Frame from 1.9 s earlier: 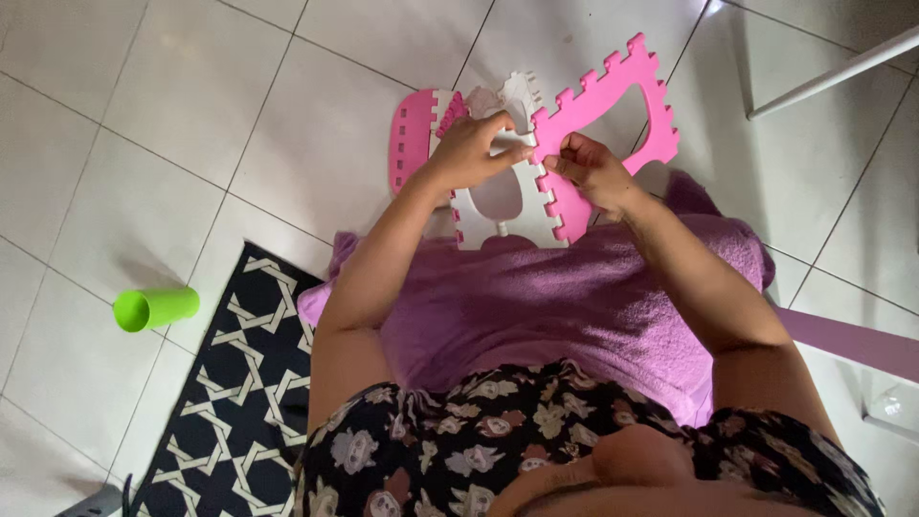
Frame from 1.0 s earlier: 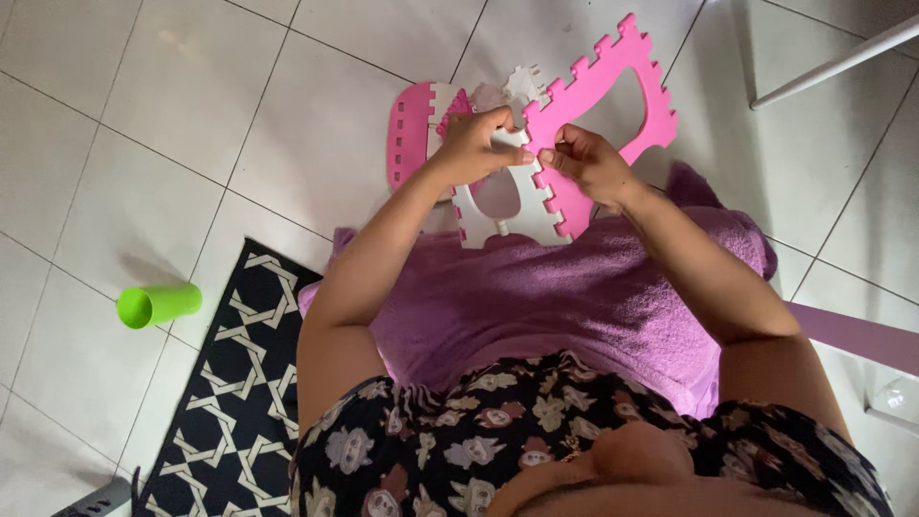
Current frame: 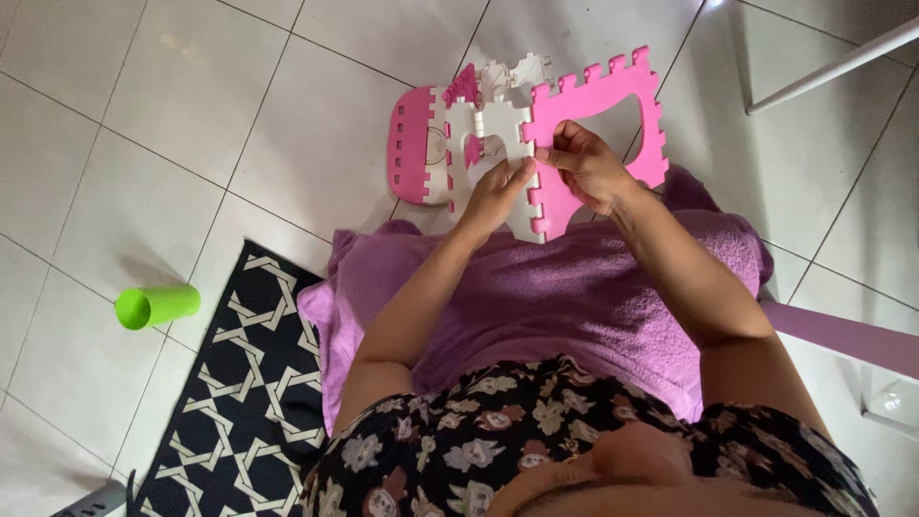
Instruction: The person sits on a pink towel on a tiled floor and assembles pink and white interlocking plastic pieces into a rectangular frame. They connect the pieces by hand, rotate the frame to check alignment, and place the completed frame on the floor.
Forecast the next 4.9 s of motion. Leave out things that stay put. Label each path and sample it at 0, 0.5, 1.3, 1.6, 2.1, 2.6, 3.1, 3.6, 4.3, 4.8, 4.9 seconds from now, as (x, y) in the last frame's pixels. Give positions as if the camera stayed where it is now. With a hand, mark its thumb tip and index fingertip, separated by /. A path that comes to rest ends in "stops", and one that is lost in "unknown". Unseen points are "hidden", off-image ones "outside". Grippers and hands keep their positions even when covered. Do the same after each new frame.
pink and white stool leg frame: (546, 141) (546, 136) (552, 125) (552, 121) (532, 122) (531, 158) (524, 157) (549, 138) (546, 146) (550, 142) (549, 140)
left hand: (529, 165)/(536, 171) (527, 163)/(523, 169) (542, 179)/(527, 153) (542, 180)/(528, 143) (529, 186)/(512, 150) (557, 257)/(538, 253) (486, 45)/(509, 90) (512, 79)/(520, 68) (504, 161)/(509, 154) (521, 167)/(519, 147) (526, 170)/(521, 146)
right hand: (541, 153)/(542, 141) (535, 148)/(539, 140) (551, 200)/(549, 193) (552, 200)/(546, 190) (577, 176)/(596, 155) (563, 167)/(595, 135) (544, 184)/(588, 149) (620, 133)/(562, 140) (544, 166)/(535, 168) (551, 168)/(552, 179) (549, 166)/(548, 175)

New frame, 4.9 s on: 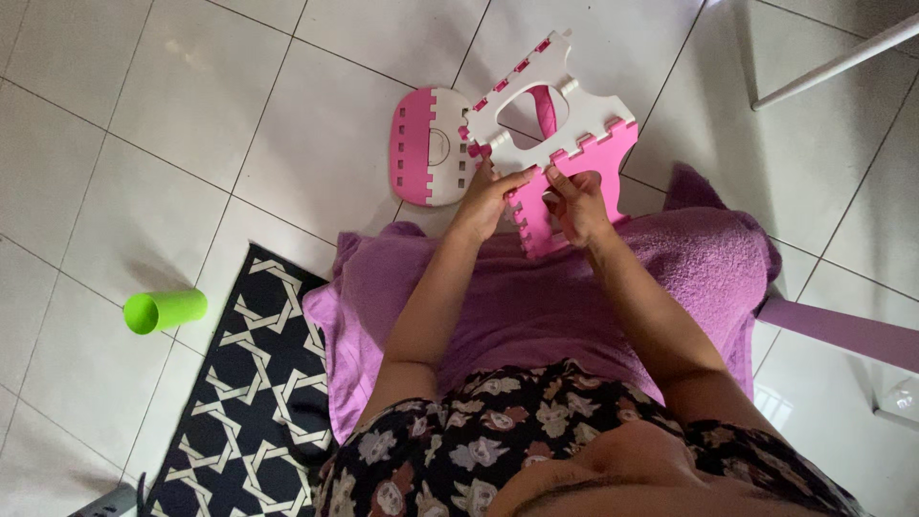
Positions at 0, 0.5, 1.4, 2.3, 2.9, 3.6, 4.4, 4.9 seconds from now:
pink and white stool leg frame: (551, 144) (549, 151) (558, 132) (572, 160) (575, 166) (597, 149) (583, 151) (578, 139)
left hand: (528, 174)/(523, 150) (532, 178)/(520, 160) (538, 182)/(510, 158) (561, 178)/(538, 172) (562, 187)/(553, 175) (545, 153)/(507, 118) (567, 173)/(526, 120) (553, 162)/(531, 118)
right hand: (551, 170)/(551, 179) (551, 175)/(548, 171) (576, 166)/(569, 166) (574, 173)/(566, 170) (575, 180)/(565, 177) (565, 187)/(564, 181) (579, 161)/(565, 152) (561, 162)/(551, 156)

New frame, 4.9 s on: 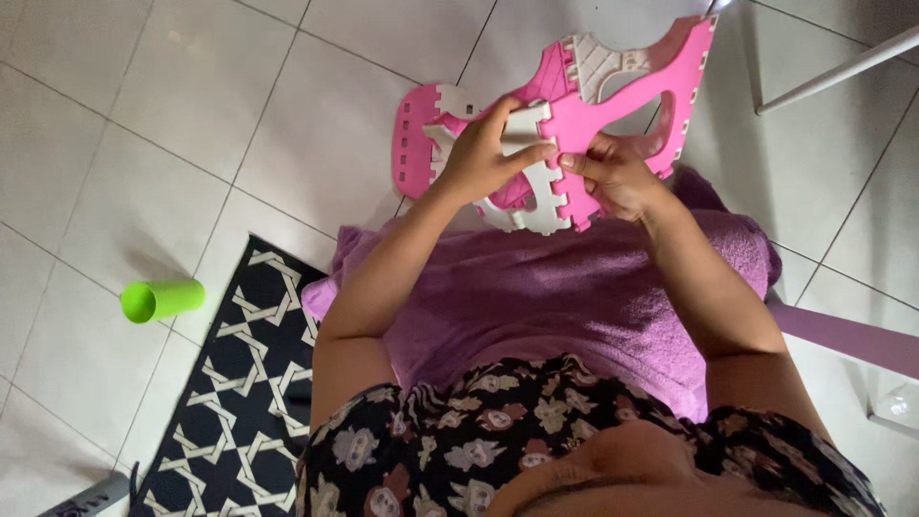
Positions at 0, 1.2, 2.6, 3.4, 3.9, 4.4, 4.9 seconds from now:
pink and white stool leg frame: (577, 132) (557, 178) (551, 146) (541, 133) (535, 136) (538, 148) (552, 161)
left hand: (551, 154)/(530, 111) (551, 157)/(527, 146) (540, 212)/(546, 150) (493, 169)/(466, 155) (503, 166)/(476, 138) (487, 138)/(490, 143) (483, 161)/(498, 160)
right hand: (560, 156)/(550, 150) (563, 153)/(558, 135) (597, 78)/(602, 48) (601, 119)/(632, 86) (601, 145)/(596, 90) (596, 140)/(607, 101) (625, 129)/(596, 136)

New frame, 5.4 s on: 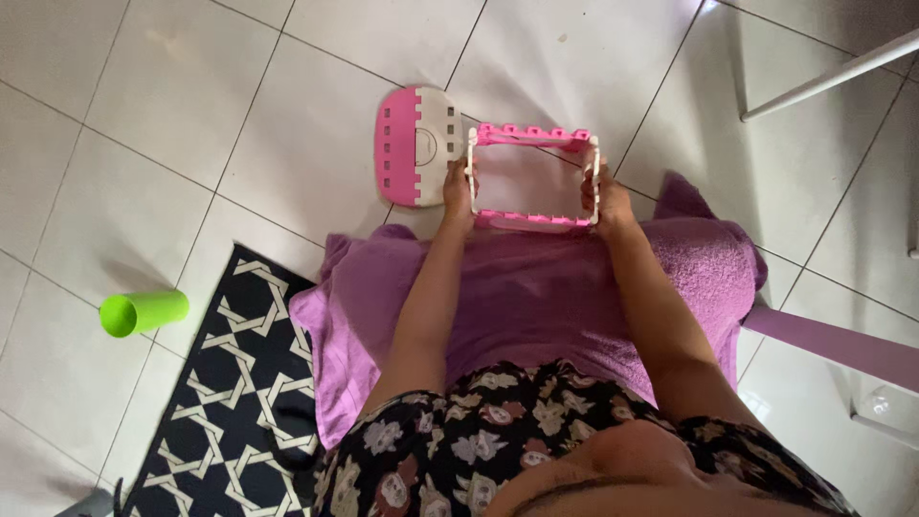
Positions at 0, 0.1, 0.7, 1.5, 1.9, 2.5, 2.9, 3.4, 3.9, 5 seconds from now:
pink and white stool leg frame: (533, 178) (538, 176) (546, 195) (546, 195) (546, 195) (528, 171) (516, 156) (502, 137) (471, 142) (441, 176)
pink and white stool seat: (418, 146) (418, 146) (418, 146) (405, 145) (438, 114) (538, 174) (539, 181) (570, 158) (572, 126) (582, 135)
left hand: (461, 152)/(476, 150) (467, 151)/(485, 151) (398, 178)/(389, 219) (396, 150)/(373, 157) (448, 189)/(427, 164) (473, 172)/(466, 167) (481, 179)/(454, 169) (547, 201)/(502, 156) (530, 210)/(549, 221) (567, 227)/(562, 219)
right hand: (598, 152)/(582, 169) (606, 146)/(590, 165) (594, 170)/(653, 139) (578, 182)/(638, 146) (544, 152)/(522, 156) (597, 131)/(598, 132) (581, 140)/(618, 124) (585, 154)/(585, 135) (575, 206)/(579, 172) (617, 204)/(626, 188)

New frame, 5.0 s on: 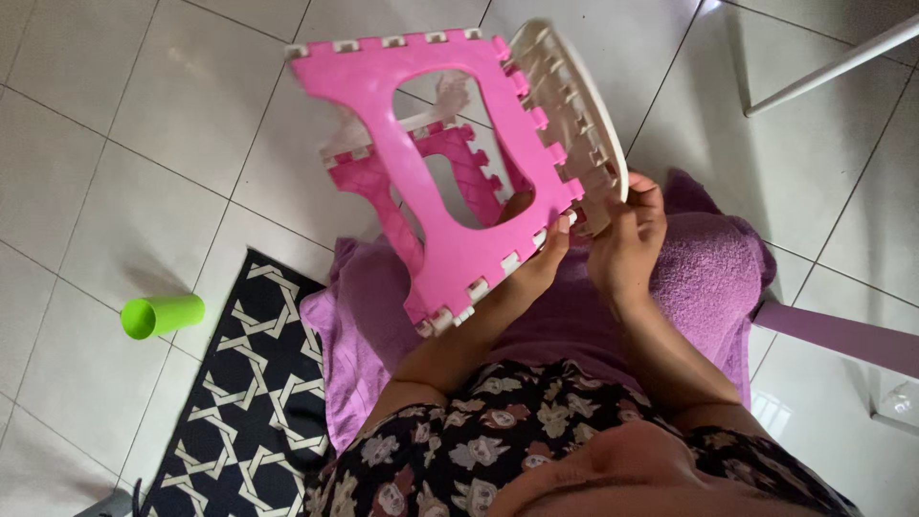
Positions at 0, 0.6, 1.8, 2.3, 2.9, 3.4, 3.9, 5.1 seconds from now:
pink and white stool leg frame: (438, 172) (459, 159) (458, 193) (570, 172) (587, 172) (546, 167) (585, 160) (624, 181)
pink and white stool seat: (574, 126) (570, 117) (531, 113) (548, 131) (527, 165) (513, 163) (490, 128) (517, 148)
left hand: (566, 220)/(561, 212) (570, 221)/(570, 213) (580, 259)/(580, 245) (513, 298)/(511, 283) (488, 182)/(482, 152) (491, 184)/(464, 158) (533, 185)/(457, 147) (506, 171)/(492, 130)
right hand: (616, 196)/(623, 179) (593, 216)/(610, 194) (547, 199)/(578, 142) (597, 165)/(596, 142) (585, 164)/(580, 148) (604, 152)/(590, 124) (562, 180)/(540, 147) (559, 167)/(561, 152)

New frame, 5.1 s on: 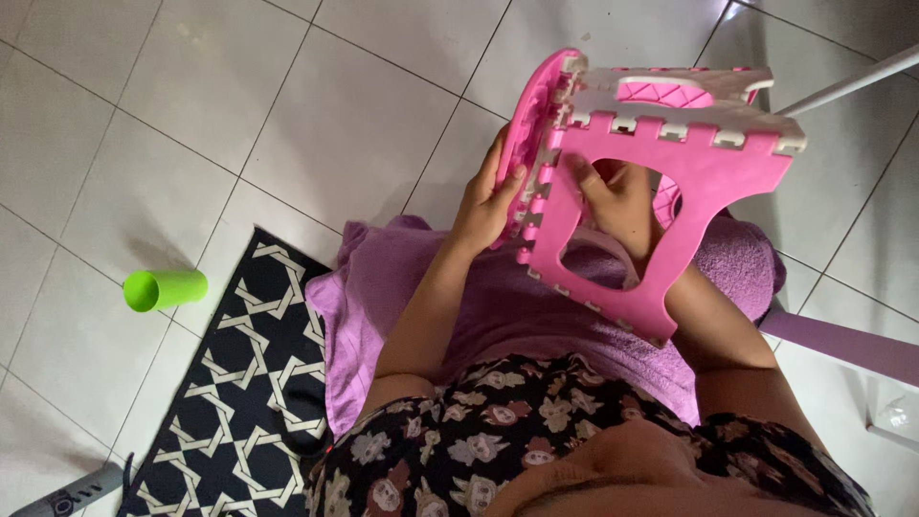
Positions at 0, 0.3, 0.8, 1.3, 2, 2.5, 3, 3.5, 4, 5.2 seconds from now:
pink and white stool leg frame: (646, 187) (666, 181) (659, 197) (632, 220) (640, 219) (629, 190) (629, 236) (652, 210) (649, 227) (663, 190)
pink and white stool seat: (534, 144) (544, 152) (549, 164) (524, 198) (531, 207) (527, 155) (513, 221) (527, 181) (531, 182) (552, 132)
left hand: (522, 168)/(510, 123) (535, 177)/(526, 130) (547, 193)/(538, 145) (529, 128)/(538, 118) (516, 169)/(533, 128) (519, 190)/(507, 135) (480, 133)/(526, 82) (505, 121)/(534, 68) (498, 119)/(562, 107) (525, 211)/(522, 150)
right hand: (576, 166)/(580, 151) (575, 157)/(568, 162) (577, 150)/(565, 173) (556, 177)/(543, 195) (558, 155)/(548, 179) (545, 190)/(543, 205) (560, 235)/(565, 269) (565, 197)/(550, 197) (547, 212)/(559, 257) (593, 190)/(586, 183)

